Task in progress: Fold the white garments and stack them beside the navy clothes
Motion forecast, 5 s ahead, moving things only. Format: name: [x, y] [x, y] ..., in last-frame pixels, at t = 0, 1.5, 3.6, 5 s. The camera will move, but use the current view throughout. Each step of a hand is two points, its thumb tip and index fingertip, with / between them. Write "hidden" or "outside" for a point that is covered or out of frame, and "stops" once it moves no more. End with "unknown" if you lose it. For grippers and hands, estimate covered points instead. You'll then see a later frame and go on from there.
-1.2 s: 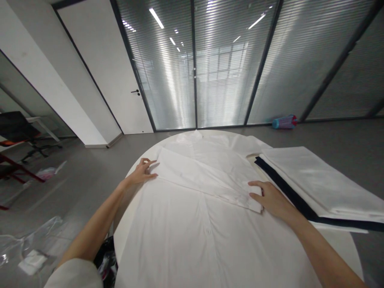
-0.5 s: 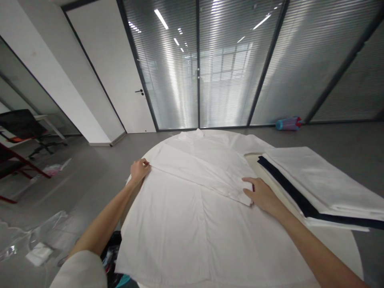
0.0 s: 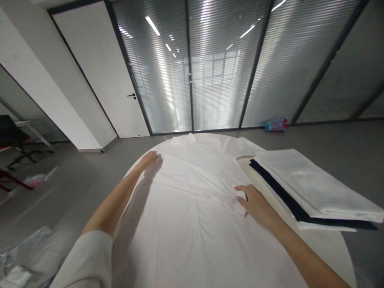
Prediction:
white button-up shirt: [197, 210] [198, 210] [205, 203] [200, 213]
left hand: [157, 157]/[156, 154] [188, 181]/[188, 180] [232, 134]/[231, 133] unknown
right hand: [240, 196]/[234, 189] [214, 188]/[211, 188] [223, 213]/[218, 208] [226, 203]/[221, 199]

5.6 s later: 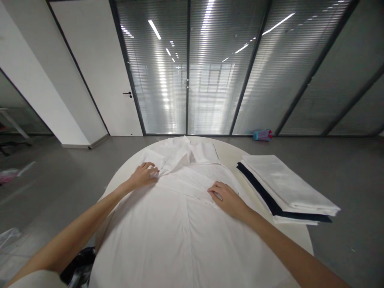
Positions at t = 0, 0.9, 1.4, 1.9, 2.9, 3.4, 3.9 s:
white button-up shirt: [186, 208] [188, 198] [191, 196] [190, 206] [188, 197] [189, 199] [189, 203]
left hand: [157, 179]/[155, 171] [149, 156]/[153, 154] [146, 203]/[154, 203] [146, 203]/[159, 202] [132, 209]/[146, 206] [130, 212]/[149, 204] [130, 215]/[151, 207]
right hand: [211, 193]/[206, 194] [209, 159]/[211, 153] unknown

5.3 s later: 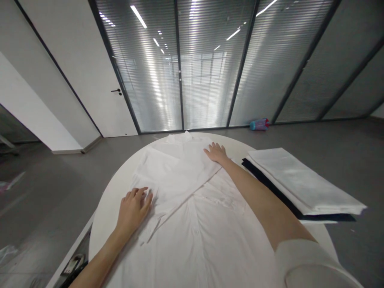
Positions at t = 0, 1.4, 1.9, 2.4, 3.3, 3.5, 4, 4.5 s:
left hand: [151, 195]/[150, 190] [165, 237]/[174, 212] [175, 134]/[172, 135] unknown
right hand: [204, 149]/[208, 145] [210, 155]/[218, 150] [213, 158]/[218, 155] [213, 158]/[217, 155] [187, 151]/[189, 145] [185, 153]/[188, 149] [184, 151]/[188, 147] [183, 149]/[188, 143]

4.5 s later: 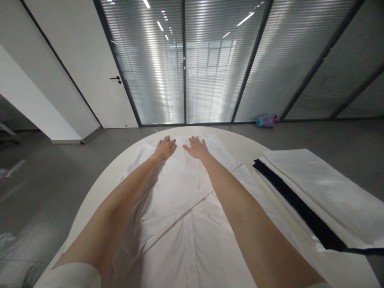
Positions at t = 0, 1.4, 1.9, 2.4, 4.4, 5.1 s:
white button-up shirt: [187, 208] [186, 230] [175, 225] [163, 228] [161, 245] [168, 220]
left hand: [175, 145]/[175, 140] outside outside outside outside outside
right hand: [183, 145]/[189, 138] [242, 141]/[234, 133] [226, 144]/[229, 142] [204, 134]/[210, 129] unknown

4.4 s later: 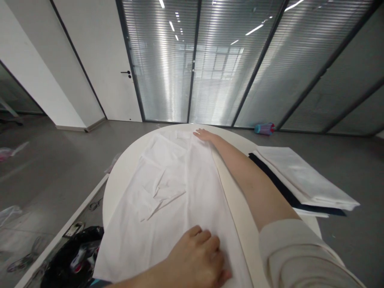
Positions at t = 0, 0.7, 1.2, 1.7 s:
white button-up shirt: [177, 200] [177, 192] [175, 194] [175, 186]
left hand: [227, 265]/[215, 256] [238, 261]/[245, 242] [208, 241]/[213, 233] [88, 205]/[93, 207]

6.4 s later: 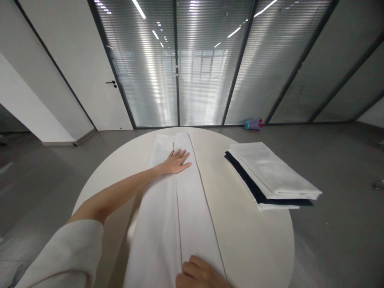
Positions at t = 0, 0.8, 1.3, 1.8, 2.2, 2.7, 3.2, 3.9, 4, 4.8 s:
white button-up shirt: [174, 204] [176, 213] [175, 218] [174, 225] [169, 228] [175, 186] [173, 188] stops
left hand: [189, 163]/[189, 154] [172, 230]/[177, 199] [124, 256]/[153, 248] outside outside/[150, 274] [153, 197]/[155, 198] [150, 217]/[149, 191] [170, 213]/[176, 194] [170, 214]/[172, 191] [180, 233]/[191, 222]

